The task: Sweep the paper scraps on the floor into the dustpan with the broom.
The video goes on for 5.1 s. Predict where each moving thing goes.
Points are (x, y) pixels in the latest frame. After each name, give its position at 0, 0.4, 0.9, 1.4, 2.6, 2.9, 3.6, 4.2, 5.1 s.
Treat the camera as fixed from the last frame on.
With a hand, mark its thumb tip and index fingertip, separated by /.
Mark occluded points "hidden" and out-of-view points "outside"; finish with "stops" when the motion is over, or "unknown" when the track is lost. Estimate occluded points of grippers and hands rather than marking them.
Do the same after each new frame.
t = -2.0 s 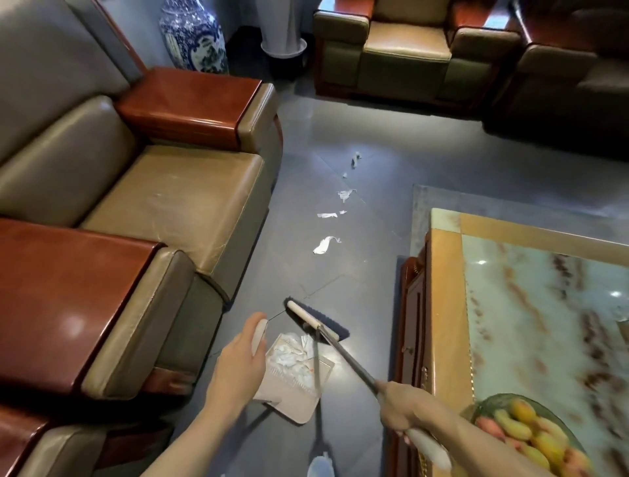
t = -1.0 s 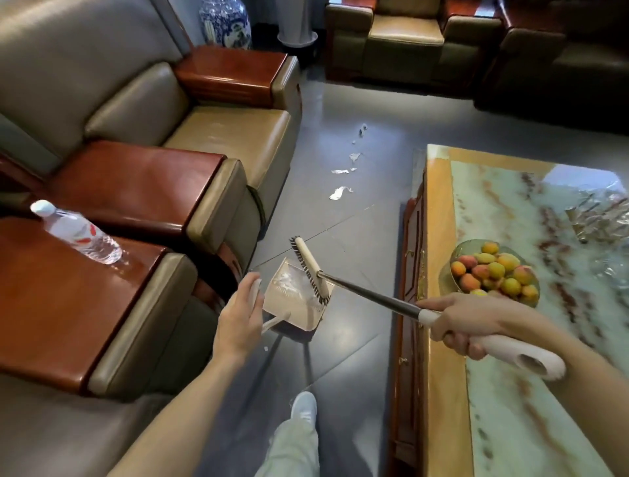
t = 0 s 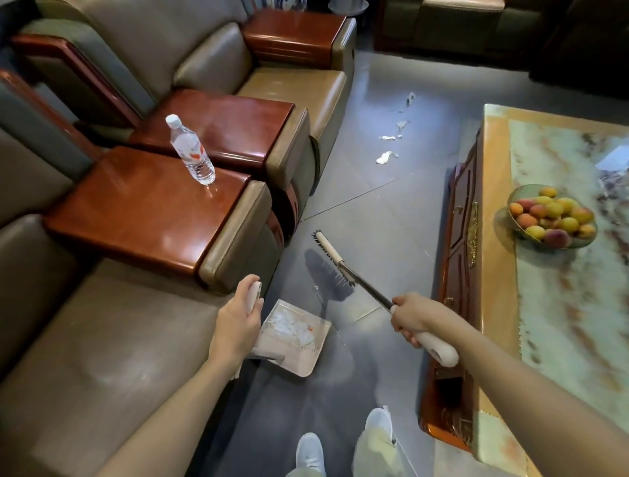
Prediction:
broom with white grip: (366, 286) (365, 280) (346, 294) (430, 158) (450, 37) (443, 42) (446, 21) outside (453, 3)
beige long-handled dustpan: (292, 338) (292, 311) (303, 299) (378, 169) (416, 50) (417, 46) (418, 37) (427, 19) (435, 3)
heap of white paper scraps: (292, 328) (294, 301) (296, 283) (378, 157) (416, 47) (419, 45) (417, 32) (428, 15) (434, 2)
crumpled white paper scrap: (401, 125) (401, 125) (401, 125) (401, 125) (401, 125) (401, 125) (401, 125) (401, 125) (438, 7)
curled white paper scrap: (410, 98) (410, 98) (410, 98) (410, 98) (410, 98) (410, 98) (410, 98) (410, 98) outside
left hand: (259, 301)/(259, 281) (261, 259)/(263, 242) (280, 250)/(280, 233) (346, 151)/(344, 135) (402, 38)/(403, 28) (402, 35)/(401, 31) (407, 24)/(405, 20) (417, 7)/(414, 6) outside
right hand: (400, 321)/(388, 312) (392, 317)/(386, 309) (390, 318)/(373, 311) (465, 176)/(452, 178) (468, 41)/(461, 50) (460, 52)/(457, 56) (469, 20)/(463, 28) outside (467, 9)/(467, 10)

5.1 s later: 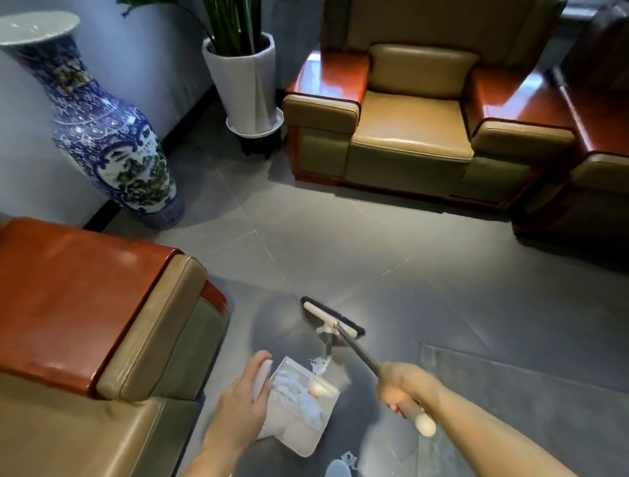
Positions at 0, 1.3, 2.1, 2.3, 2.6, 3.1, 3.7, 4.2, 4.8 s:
broom with white grip: (360, 352) outside outside outside outside outside outside outside outside
beige long-handled dustpan: (298, 406) outside outside outside outside outside outside outside outside
heap of white paper scraps: (298, 395) outside outside outside outside outside outside outside outside
left hand: (272, 378)/(274, 355) outside/(251, 473) outside outside outside outside (493, 422)/(523, 413) outside outside
right hand: (394, 403)/(393, 413) outside outside outside outside outside outside outside outside

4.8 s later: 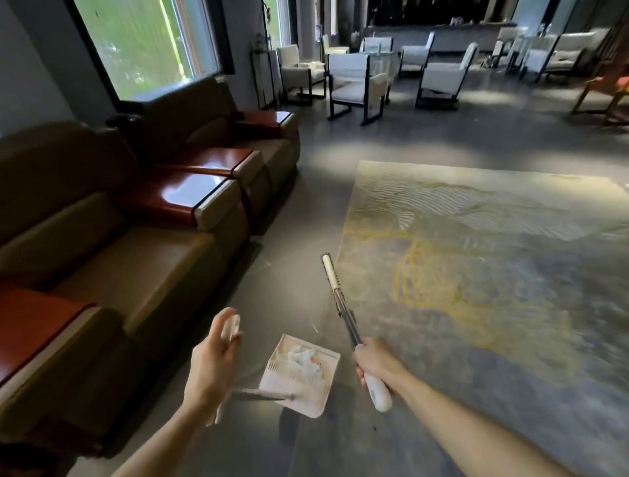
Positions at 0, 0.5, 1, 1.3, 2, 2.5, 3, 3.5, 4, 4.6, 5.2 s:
broom with white grip: (348, 319) (351, 185) (374, 143) (379, 123) (392, 101) (410, 88) (430, 80) (455, 72) (474, 66) (492, 65) (491, 67)
beige long-handled dustpan: (300, 376) (326, 210) (351, 152) (359, 128) (377, 101) (397, 85) (418, 76) (444, 69) (463, 64) (479, 66) (482, 68)
heap of white paper scraps: (304, 362) (328, 206) (352, 149) (359, 126) (378, 99) (397, 84) (419, 75) (444, 68) (464, 64) (480, 66) (483, 68)
left hand: (240, 331)/(238, 313) (304, 182)/(301, 176) (333, 133)/(333, 126) (342, 114)/(342, 107) (367, 91)/(367, 87) (389, 76)/(389, 74) (414, 68)/(414, 66) (437, 63)/(437, 60) (458, 59)/(460, 56) (475, 63)/(476, 61) (478, 65)/(480, 63)
right hand: (359, 357)/(353, 358) (360, 202)/(355, 201) (380, 154)/(380, 154) (387, 133)/(385, 134) (398, 107)/(397, 107) (415, 93)/(414, 94) (434, 83)/(433, 86) (458, 74)/(460, 75) (476, 67)/(478, 69) (495, 67)/(494, 66) (495, 68)/(494, 68)

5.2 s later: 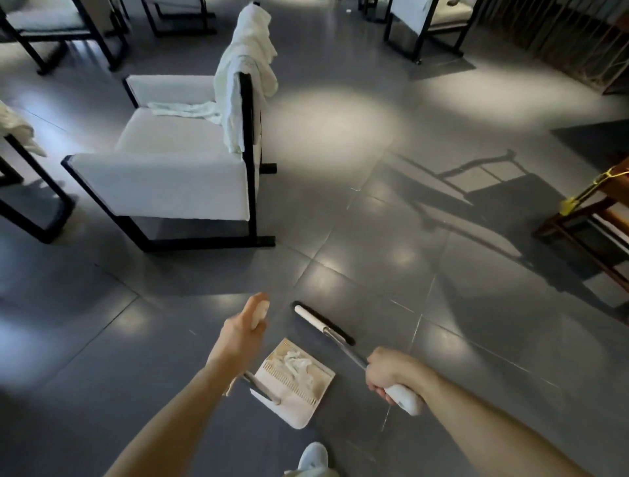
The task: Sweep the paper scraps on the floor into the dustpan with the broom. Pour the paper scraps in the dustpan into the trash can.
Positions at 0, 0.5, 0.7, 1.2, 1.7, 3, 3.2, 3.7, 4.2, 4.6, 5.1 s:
broom with white grip: (348, 349) (343, 361) (327, 392) outside hidden hidden hidden hidden hidden hidden hidden
beige long-handled dustpan: (292, 384) (300, 399) (287, 441) outside hidden hidden hidden hidden hidden hidden hidden
heap of white paper scraps: (298, 371) (298, 377) (284, 414) outside hidden hidden hidden hidden hidden hidden hidden
left hand: (260, 319)/(268, 298) (260, 356)/(263, 330) (215, 413)/(211, 383) outside unknown
right hand: (375, 384)/(373, 391) (396, 379)/(380, 375) (384, 420)/(377, 420) outside outside unknown

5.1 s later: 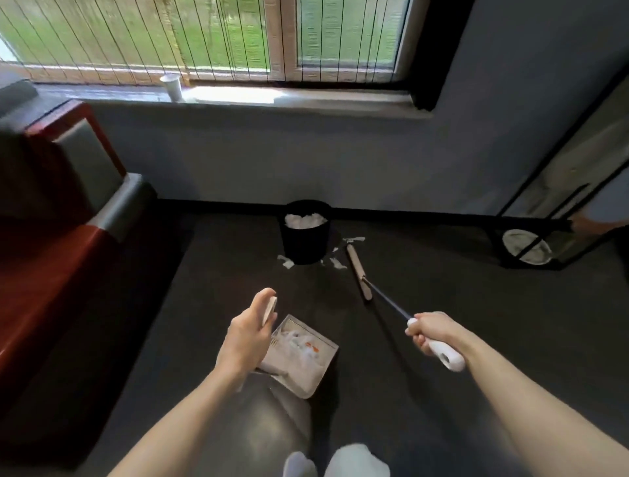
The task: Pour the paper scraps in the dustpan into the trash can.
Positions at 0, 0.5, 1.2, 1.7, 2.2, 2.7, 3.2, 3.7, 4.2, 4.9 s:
broom with white grip: (388, 300) (391, 211) (366, 233) (325, 222) (314, 228) (322, 244) (300, 276) (307, 261) (321, 257) (373, 232)
beige long-handled dustpan: (297, 356) (325, 248) (320, 250) (283, 260) (281, 256) (274, 277) (266, 282) (261, 289) (270, 286) (248, 219)
heap of white paper scraps: (298, 346) (310, 298) (310, 297) (282, 306) (279, 303) (280, 315) (274, 318) (276, 321) (279, 317) (255, 233)
left hand: (273, 313)/(276, 294) (298, 229)/(296, 216) (295, 232)/(291, 220) (260, 240)/(260, 227) (244, 241)/(243, 228) (242, 247)/(241, 232) (242, 250)/(241, 235) (222, 232)/(234, 241) (247, 285)/(248, 283) (233, 287)/(229, 289)
right hand: (411, 337)/(407, 328) (401, 228)/(398, 226) (386, 250)/(381, 256) (355, 230)/(344, 229) (337, 238)/(333, 245) (353, 248)/(346, 251) (328, 286)/(322, 294) (341, 273)/(327, 265) (350, 272)/(340, 265) (426, 246)/(409, 234)

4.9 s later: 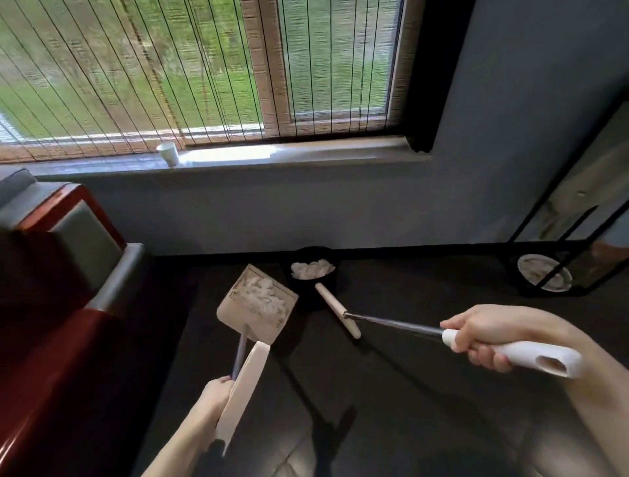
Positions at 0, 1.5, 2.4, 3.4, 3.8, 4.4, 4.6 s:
broom with white grip: (395, 324) (405, 318) (396, 312) (372, 330) (365, 311) (361, 264) (366, 256)
beige long-handled dustpan: (255, 307) (305, 232) (305, 229) (232, 311) (259, 348) (279, 328) (274, 323)
heap of white paper scraps: (261, 296) (313, 255) (311, 264) stops
left hand: (244, 394)/(240, 393) (271, 342)/(266, 310) (274, 351)/(271, 313) (200, 394)/(204, 398) (214, 328)/(237, 368) (228, 317)/(223, 306) (220, 323)/(206, 290)
right hand: (460, 345)/(436, 324) (429, 348)/(420, 342) (423, 344)/(416, 338) (392, 352)/(392, 351) (385, 325)/(385, 323) (376, 274)/(374, 272) (388, 263)/(387, 260)

